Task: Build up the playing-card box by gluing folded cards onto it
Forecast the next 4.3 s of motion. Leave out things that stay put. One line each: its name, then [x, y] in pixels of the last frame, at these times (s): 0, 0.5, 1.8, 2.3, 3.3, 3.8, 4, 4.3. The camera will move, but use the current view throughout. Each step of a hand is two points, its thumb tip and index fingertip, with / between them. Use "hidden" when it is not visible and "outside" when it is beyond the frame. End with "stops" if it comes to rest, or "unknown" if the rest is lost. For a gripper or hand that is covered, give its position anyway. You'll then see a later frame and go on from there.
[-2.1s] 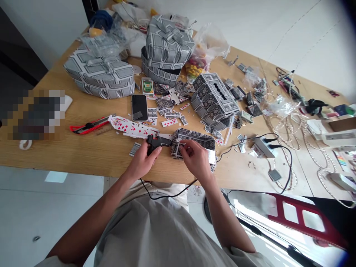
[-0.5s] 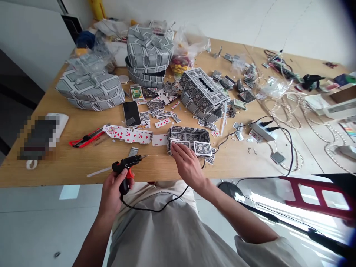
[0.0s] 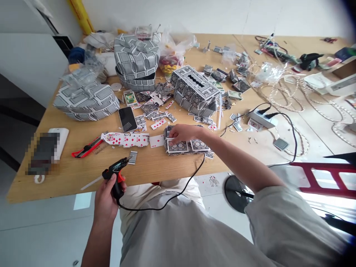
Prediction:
black hot glue gun: [113, 171] [115, 169] [173, 150] [190, 147] [187, 148] [181, 148] [178, 148] [175, 148]
small playing-card box: [187, 142] [186, 142] [189, 139] [195, 137] [191, 138] stops
left hand: [118, 174]/[120, 174] [118, 173]/[120, 173] [173, 155]/[169, 158] [192, 152]/[185, 152] [188, 154]/[182, 152] unknown
right hand: [169, 146]/[172, 143] [171, 146]/[172, 144] [203, 151]/[203, 149] [212, 151]/[209, 137] [212, 151]/[209, 138] [210, 152]/[207, 139] [209, 151]/[206, 140] [208, 151]/[204, 141]

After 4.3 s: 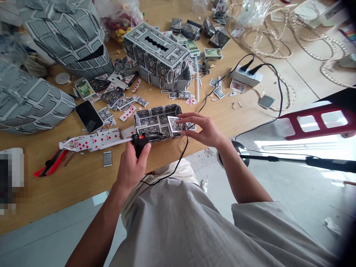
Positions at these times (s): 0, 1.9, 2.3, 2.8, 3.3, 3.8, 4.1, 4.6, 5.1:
black hot glue gun: [140, 141] [72, 186] stops
small playing-card box: [159, 123] [169, 120] [163, 119] [162, 118] [163, 120] [160, 123] [157, 123] [146, 124] [149, 125]
left hand: [149, 145]/[143, 143] [107, 173]/[102, 174] [164, 147]/[170, 135] [167, 147]/[171, 133] [165, 151]/[168, 136] [149, 140]/[148, 125] [150, 139]/[151, 129] [163, 150]/[159, 130] [107, 149]/[105, 144]
right hand: [182, 133]/[176, 123] [188, 140]/[183, 134] [182, 140]/[176, 134] [183, 138]/[175, 135] [183, 138]/[174, 135] [164, 140]/[158, 140] [164, 141]/[158, 141] [162, 141]/[162, 120] [165, 144]/[170, 119]

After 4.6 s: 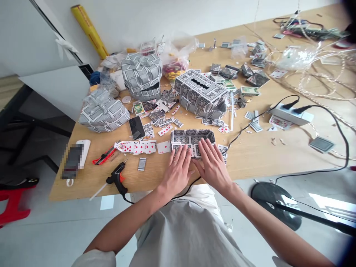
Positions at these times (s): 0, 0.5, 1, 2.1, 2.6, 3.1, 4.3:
small playing-card box: [192, 143] [194, 144] [208, 148] stops
long strip of folded playing cards: [136, 147] [136, 146] [138, 143] [183, 153] [199, 137] [207, 128] [195, 124]
left hand: [193, 169]/[194, 150] [144, 156]/[144, 151] [134, 150]/[135, 150] [180, 139]/[179, 140] [184, 153]/[183, 137] [185, 136]/[186, 130] [182, 129]/[184, 123]
right hand: [194, 160]/[199, 142] [195, 163]/[206, 142] [224, 155]/[236, 139] [196, 153]/[190, 148] [218, 141]/[214, 140] [223, 139]/[217, 118] [209, 130]/[206, 123]

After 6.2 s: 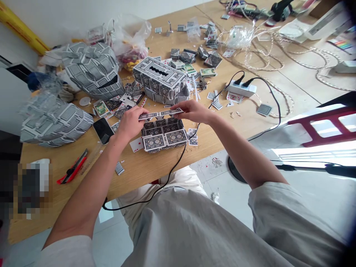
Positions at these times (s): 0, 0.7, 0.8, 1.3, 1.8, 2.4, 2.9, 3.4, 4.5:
long strip of folded playing cards: [161, 114] [162, 116] [163, 116] [162, 116] [162, 118] [162, 117] [162, 119] [162, 121] [162, 124]
left hand: [143, 118]/[150, 115] [145, 121]/[152, 116] [145, 121]/[152, 116] [145, 121]/[152, 115] [147, 124]/[153, 116] [143, 130]/[146, 117] [146, 132]/[144, 121] [142, 135]/[144, 125] [155, 119]/[157, 122]
right hand: [173, 117]/[170, 112] [175, 119]/[171, 112] [176, 119]/[171, 112] [178, 121]/[171, 111] [182, 124]/[177, 114] [183, 123]/[179, 114] [183, 125]/[178, 115] [183, 126]/[177, 116] [165, 115]/[163, 117]

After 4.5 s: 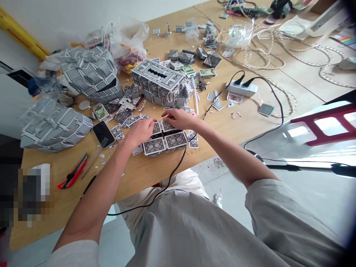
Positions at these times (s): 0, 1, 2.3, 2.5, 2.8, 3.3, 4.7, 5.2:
left hand: [154, 122]/[157, 124] [160, 116]/[160, 122] [163, 120]/[161, 125] [157, 118]/[156, 125] [152, 120]/[154, 126] [156, 118]/[155, 126] [151, 123]/[149, 126] [148, 124]/[148, 126]
right hand: [164, 118]/[163, 119] [163, 115]/[164, 119] [166, 116]/[166, 122] [164, 109]/[166, 119] [165, 113]/[166, 119] [165, 111]/[167, 120] [160, 122]/[162, 124] [159, 122]/[162, 124]

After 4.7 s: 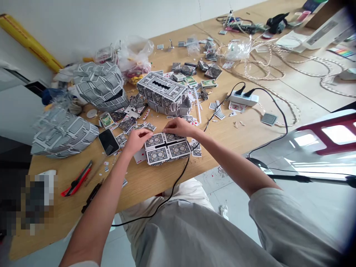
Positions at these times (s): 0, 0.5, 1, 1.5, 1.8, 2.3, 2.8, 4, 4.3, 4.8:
small playing-card box: [167, 148] [168, 148] [167, 147] [167, 148] [165, 148] [160, 151] [148, 161] [147, 162] [150, 166] [153, 167]
long strip of folded playing cards: [165, 138] [164, 139] [164, 138] [163, 138] [162, 139] [158, 141] [148, 161] [138, 152] [142, 169] [144, 171]
left hand: [155, 132]/[153, 135] [152, 133]/[152, 135] [147, 138]/[147, 137] [146, 144]/[145, 141] [146, 153]/[143, 144] [140, 157]/[136, 146] [122, 158]/[129, 152] [134, 162]/[124, 151] [137, 157]/[136, 146] [142, 157]/[145, 144]
right hand: [164, 131]/[165, 133] [163, 131]/[166, 133] [175, 123]/[174, 131] [178, 133]/[178, 133] [178, 136]/[179, 132] [180, 137]/[181, 133] [167, 168]/[167, 147] [159, 173]/[163, 160] [161, 166]/[168, 168] [147, 162]/[144, 144]

